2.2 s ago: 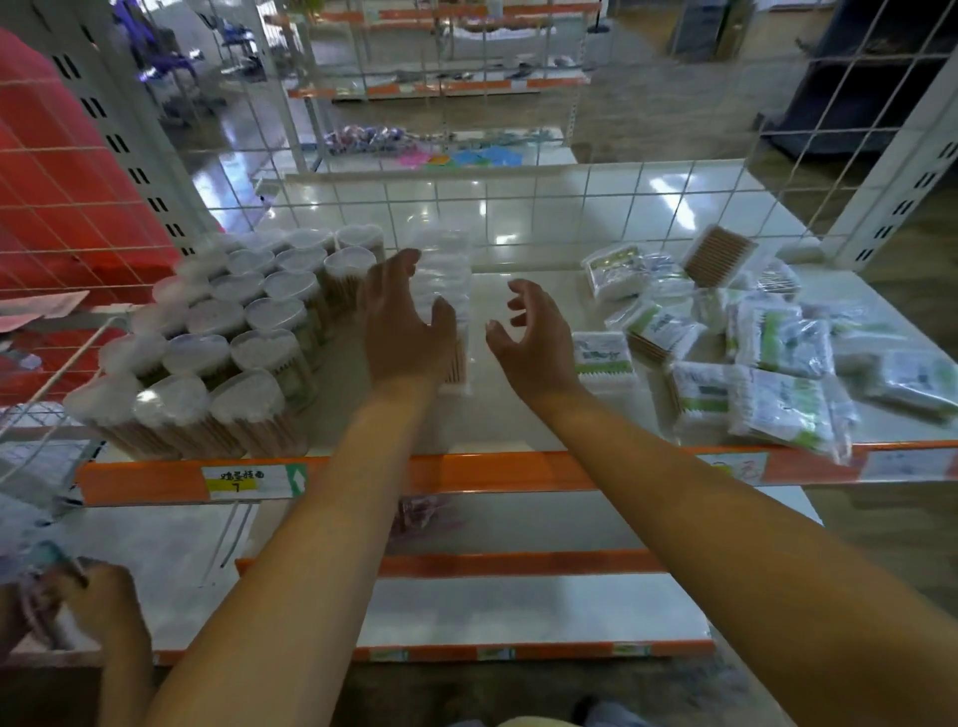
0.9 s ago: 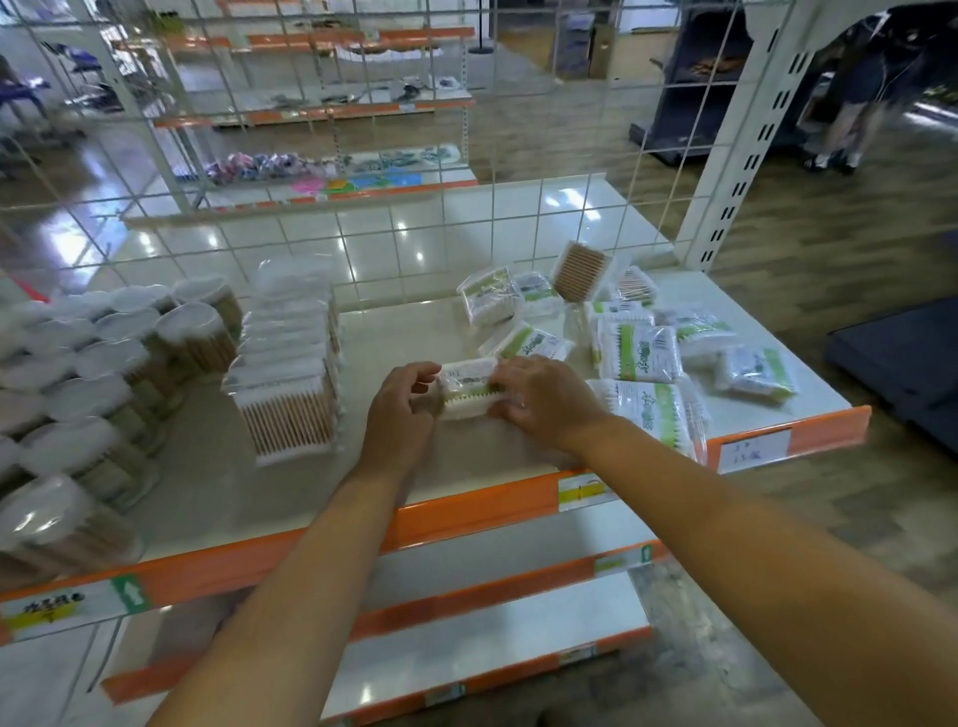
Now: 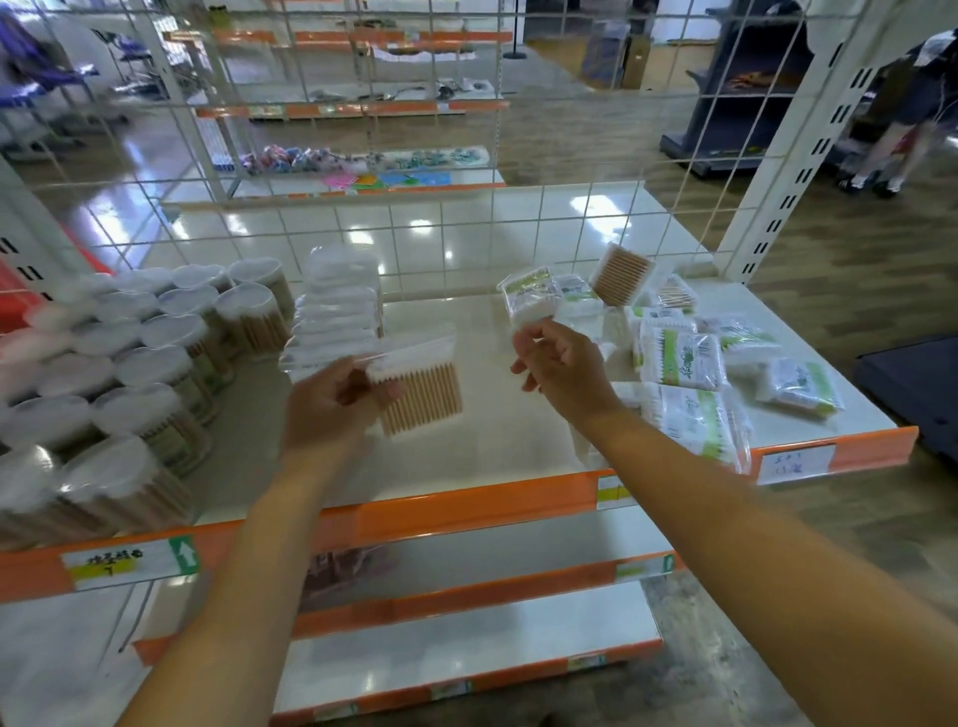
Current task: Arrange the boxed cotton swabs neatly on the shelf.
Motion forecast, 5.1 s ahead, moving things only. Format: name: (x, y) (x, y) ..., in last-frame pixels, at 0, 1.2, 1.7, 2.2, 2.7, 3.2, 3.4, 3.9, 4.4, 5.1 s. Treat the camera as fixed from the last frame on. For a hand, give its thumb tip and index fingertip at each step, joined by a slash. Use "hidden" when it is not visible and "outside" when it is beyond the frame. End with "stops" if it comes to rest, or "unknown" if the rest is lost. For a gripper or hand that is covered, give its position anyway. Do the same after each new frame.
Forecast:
clear pack of cotton swabs with green label: (416, 390) (328, 419) (332, 418) (336, 419) (336, 419) (336, 419) (336, 419) (336, 419) (336, 419) hidden
clear pack of cotton swabs with green label: (568, 350) (568, 350) (568, 350) (568, 350) (568, 350) (586, 346) (587, 347) (562, 326) (521, 349) (347, 416)
left hand: (395, 382)/(386, 351) (325, 420)/(311, 404) (335, 418)/(279, 359) (312, 385)/(277, 342) (510, 318)/(476, 305) (581, 342)/(535, 320) (578, 340)/(542, 328) (547, 312)/(530, 302) (515, 290)/(490, 274) (369, 284)/(370, 312)
right hand: (518, 334)/(513, 339) (472, 400)/(461, 394) (477, 402)/(462, 394) (484, 387)/(469, 380) (589, 295)/(572, 288) (620, 289)/(606, 287) (618, 290)/(603, 285) (596, 320)/(582, 310) (495, 356)/(516, 333) (379, 413)/(376, 400)

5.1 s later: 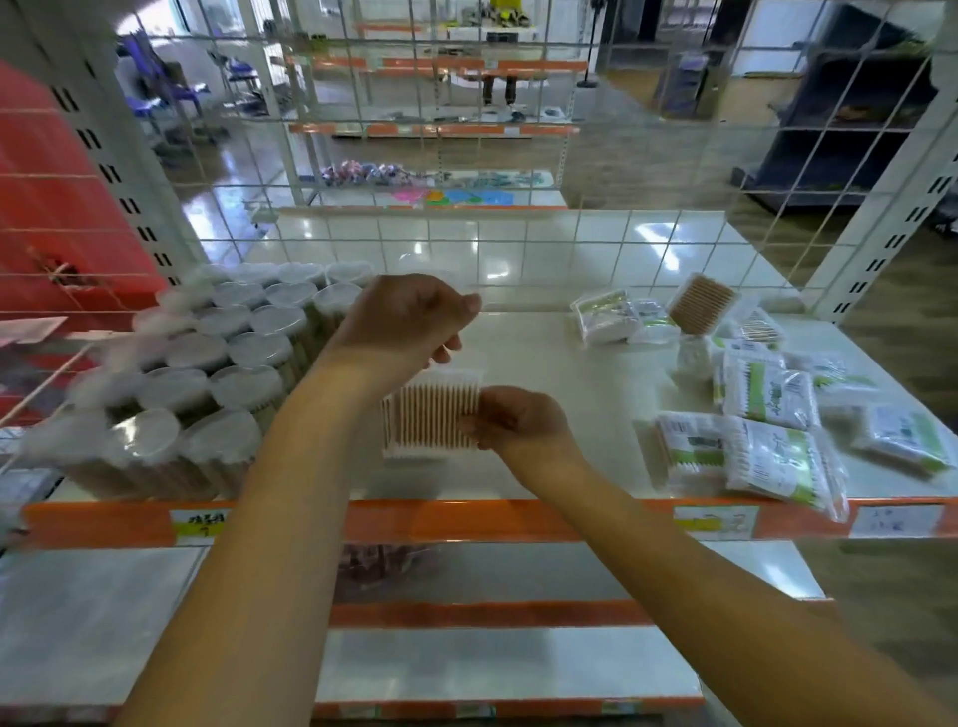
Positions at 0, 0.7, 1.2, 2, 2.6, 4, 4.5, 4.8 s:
clear pack of cotton swabs with green label: (431, 415) (412, 440) (414, 444) (421, 434) stops
clear pack of cotton swabs with green label: (781, 465) (781, 465) (781, 465) (781, 465) (781, 465) (711, 373) (646, 316) (605, 309)
left hand: (476, 291)/(475, 317) (436, 364)/(431, 390) (433, 377)/(428, 396) (550, 356)/(534, 362) (747, 396)/(728, 383) (696, 380)/(658, 382) (623, 348)/(608, 302) (609, 379)/(589, 321)
right hand: (462, 416)/(458, 403) (437, 434)/(443, 426) (434, 442)/(447, 439) (559, 368)/(565, 339) (785, 361)/(782, 340) (787, 358)/(771, 342) (615, 293)/(625, 309) (584, 295)/(608, 298)

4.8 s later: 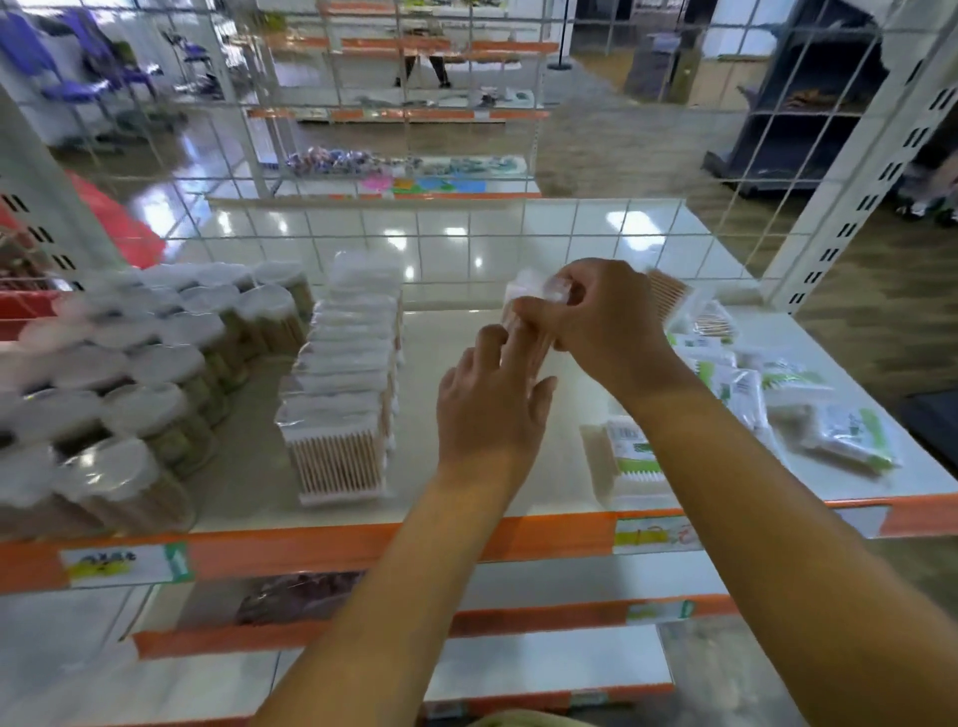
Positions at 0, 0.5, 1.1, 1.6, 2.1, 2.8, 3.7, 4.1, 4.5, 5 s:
clear pack of cotton swabs with green label: (531, 312) (458, 288) (446, 286) (428, 286) (431, 285) (438, 286) (446, 287) stops
left hand: (546, 384)/(522, 323) (437, 282)/(430, 266) (402, 248)/(395, 241) (392, 260)/(385, 251) (393, 265)/(387, 259) (401, 269)/(394, 264) (454, 267)/(449, 263) (544, 299)/(539, 285) (628, 344)/(618, 334) (692, 385)/(654, 379)
right hand: (512, 295)/(539, 298) (473, 264)/(470, 254) (464, 266)/(466, 259) (450, 260)/(450, 257) (455, 258)/(455, 259) (463, 261)/(462, 260) (483, 261)/(481, 247) (560, 288)/(557, 284) (680, 333)/(657, 314) (750, 388)/(735, 375)

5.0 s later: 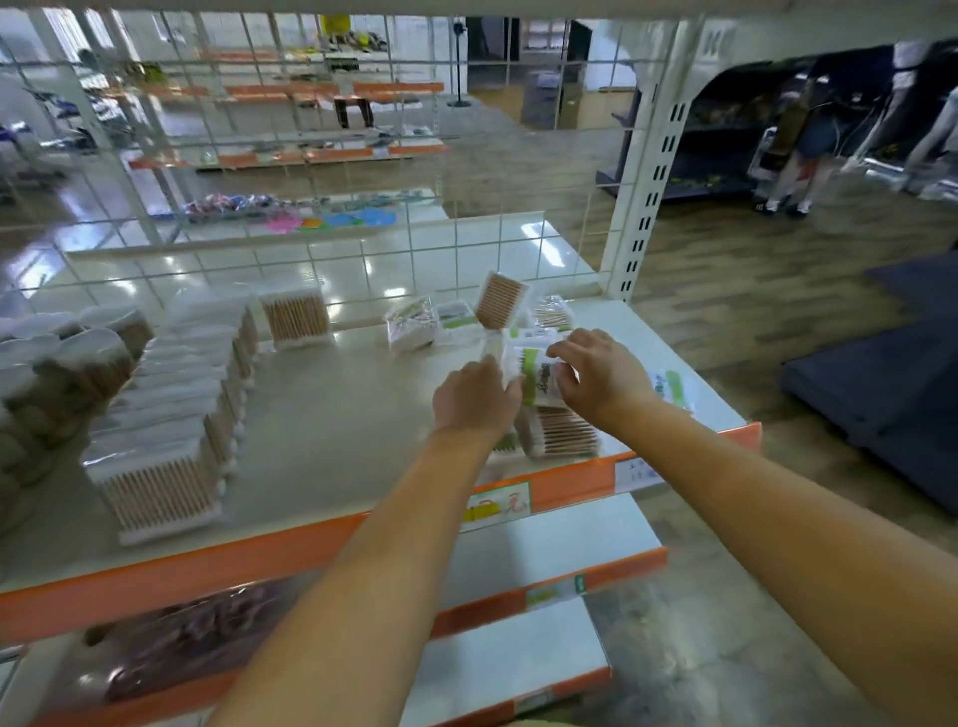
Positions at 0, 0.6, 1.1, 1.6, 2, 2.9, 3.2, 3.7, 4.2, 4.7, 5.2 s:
clear pack of cotton swabs with green label: (536, 375) (544, 373) (508, 365) (444, 367) (364, 344) (329, 332) (330, 313) (319, 319) (318, 348) (296, 333) (292, 326)
left hand: (516, 370)/(490, 371) (516, 371)/(498, 392) (509, 386)/(506, 402) (431, 354)/(417, 357) (356, 327)/(346, 326) (340, 302)/(327, 311) (331, 298)/(322, 302) (240, 259)/(242, 261) (198, 265)/(204, 270) (197, 280)/(202, 285) (203, 285)/(208, 288)
right hand: (564, 365)/(555, 356) (581, 366)/(564, 355) (543, 364)/(528, 349) (489, 371)/(479, 363) (381, 366)/(376, 347) (310, 319)/(337, 312) (324, 300)/(341, 302) (334, 306)/(341, 288) (338, 338)/(341, 326) (317, 322)/(318, 317) (313, 313)/(317, 310)

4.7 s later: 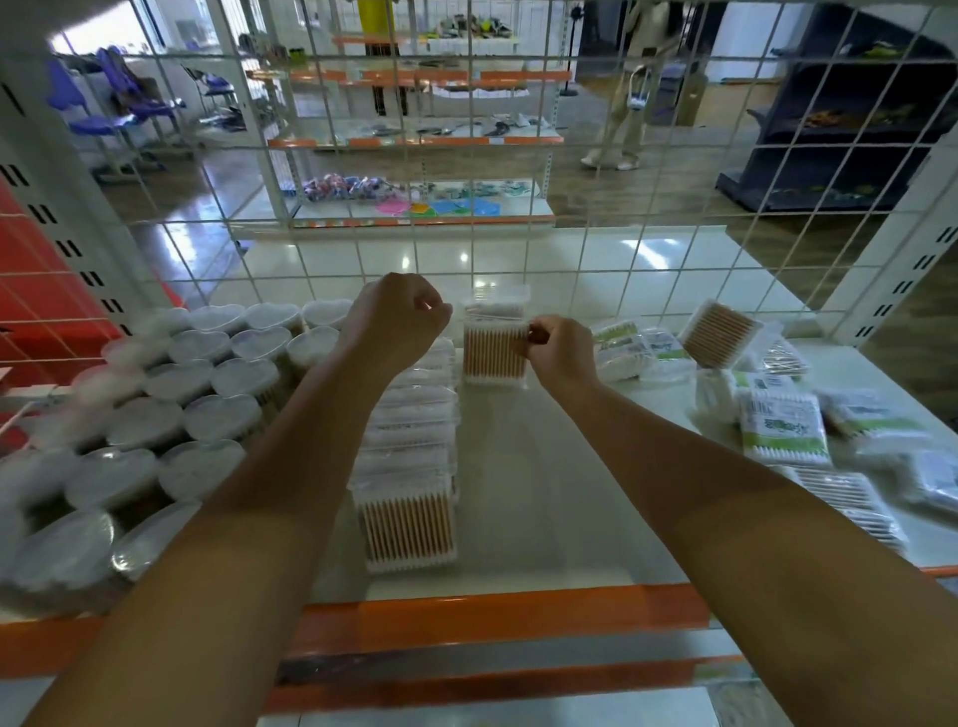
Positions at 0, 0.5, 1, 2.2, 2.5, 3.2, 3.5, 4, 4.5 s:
clear pack of cotton swabs with green label: (783, 426) (783, 426) (783, 426) (783, 426) (783, 426) (800, 428) (813, 424) (790, 373) (778, 399)
left hand: (447, 295)/(442, 298) (452, 301)/(447, 302) (474, 311)/(464, 299) (688, 400)/(668, 380) (723, 435)/(700, 410) (740, 440)/(710, 416) (758, 446)/(726, 418) (743, 399)/(695, 364) (739, 383)/(728, 362)
right hand: (522, 341)/(521, 335) (519, 331)/(519, 327) (526, 322)/(529, 307) (773, 357)/(760, 345) (784, 397)/(766, 365) (800, 406)/(759, 361) (820, 398)/(756, 369) (809, 372)/(826, 339) (789, 423)/(831, 427)

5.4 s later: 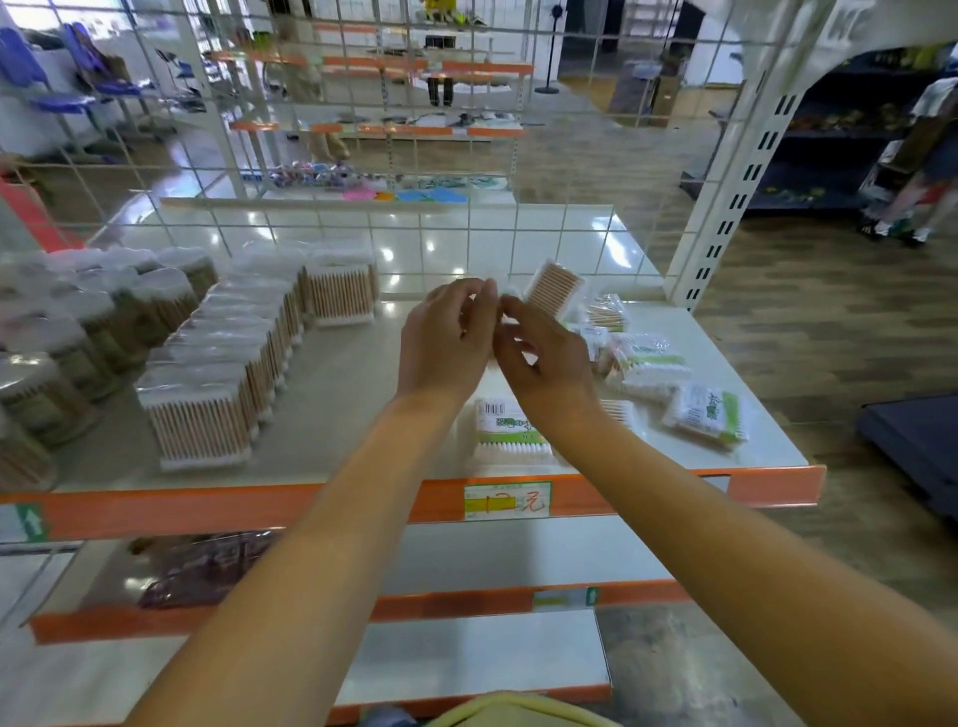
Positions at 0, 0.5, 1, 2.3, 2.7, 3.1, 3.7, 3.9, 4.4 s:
clear pack of cotton swabs with green label: (495, 327) (443, 304) (345, 334) (335, 300) stops
left hand: (484, 277)/(493, 296) (427, 227)/(416, 290) (280, 245)/(273, 268) (250, 292)/(255, 300) (252, 291)/(255, 293) (257, 290)/(260, 296) (392, 317)/(394, 322) (430, 354)/(427, 355) (474, 378)/(468, 378)
right hand: (495, 324)/(486, 306) (453, 293)/(459, 261) (361, 329)/(370, 309) (360, 295)/(367, 275) (350, 306)/(369, 283) (346, 303)/(375, 292) (424, 315)/(434, 299) (477, 326)/(487, 316) (484, 399)/(482, 379)

